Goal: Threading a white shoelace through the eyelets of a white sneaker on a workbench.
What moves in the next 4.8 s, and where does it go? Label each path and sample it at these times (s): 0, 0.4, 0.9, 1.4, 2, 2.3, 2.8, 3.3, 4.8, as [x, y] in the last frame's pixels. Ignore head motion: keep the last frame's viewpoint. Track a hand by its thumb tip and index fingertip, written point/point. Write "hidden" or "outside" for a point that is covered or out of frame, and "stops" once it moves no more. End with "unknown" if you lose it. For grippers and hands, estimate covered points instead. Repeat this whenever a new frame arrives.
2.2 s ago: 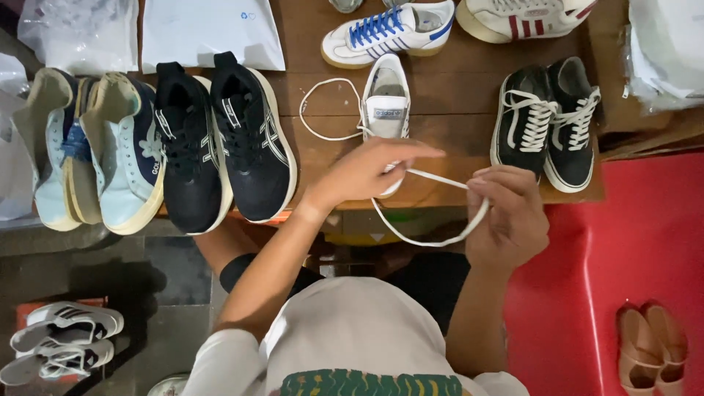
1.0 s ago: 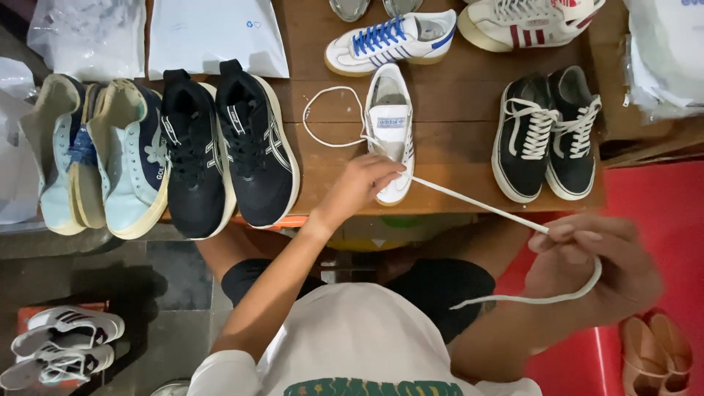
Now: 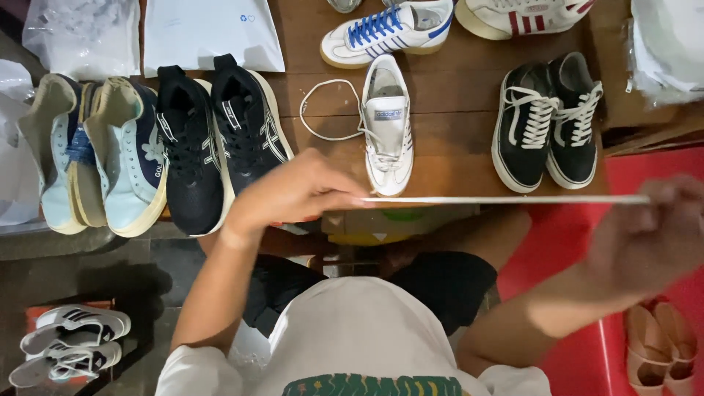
white shoelace: [380, 199] [356, 183] [332, 167] [338, 167] [351, 201] [329, 152] [326, 151] [321, 152] [336, 137]
left hand: [366, 210]/[381, 207] [302, 204]/[315, 206] [253, 188]/[266, 193] [264, 184]/[277, 188] [374, 162]/[383, 156] [386, 162]/[393, 155] [383, 159]/[391, 156] [385, 156]/[390, 154] [224, 93]/[231, 96]
right hand: [695, 217]/[699, 201] [563, 132]/[574, 119] [478, 136]/[476, 124] [471, 144]/[464, 137] [404, 158]/[409, 152] [402, 161]/[406, 157] [393, 160]/[396, 159] [393, 160]/[393, 164] [396, 159]/[394, 158]

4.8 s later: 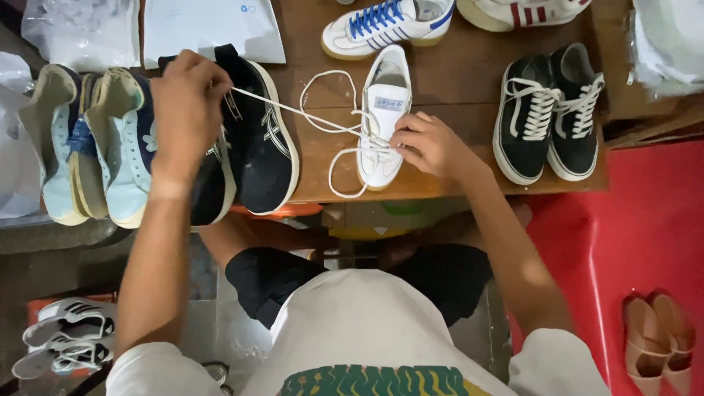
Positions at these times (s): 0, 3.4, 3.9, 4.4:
right hand: [395, 149]/[394, 149] [394, 158]/[397, 153] [396, 159]/[397, 154] [380, 161]/[379, 153]

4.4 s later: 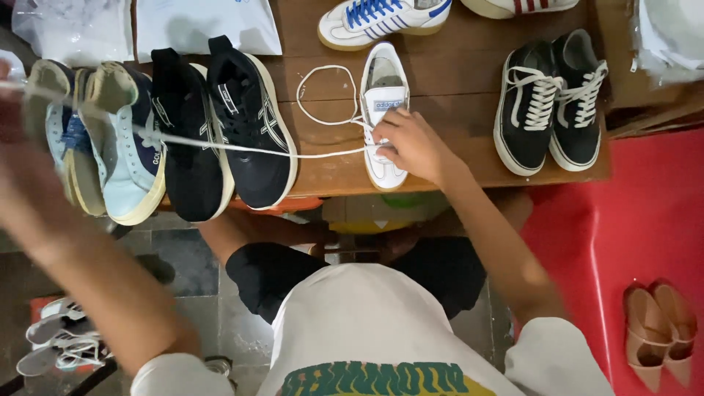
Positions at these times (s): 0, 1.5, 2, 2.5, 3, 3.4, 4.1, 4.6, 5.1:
white shoelace: hidden [333, 125] [335, 127] [319, 126] [343, 137] [347, 143] [351, 137] stops
right hand: [379, 154]/[378, 146] [392, 130]/[388, 124] [397, 134]/[394, 129] [404, 134]/[399, 130] [400, 154]/[398, 146] [404, 136]/[394, 135] [383, 139]/[373, 139] [395, 142]/[388, 144] [394, 148]/[385, 142]

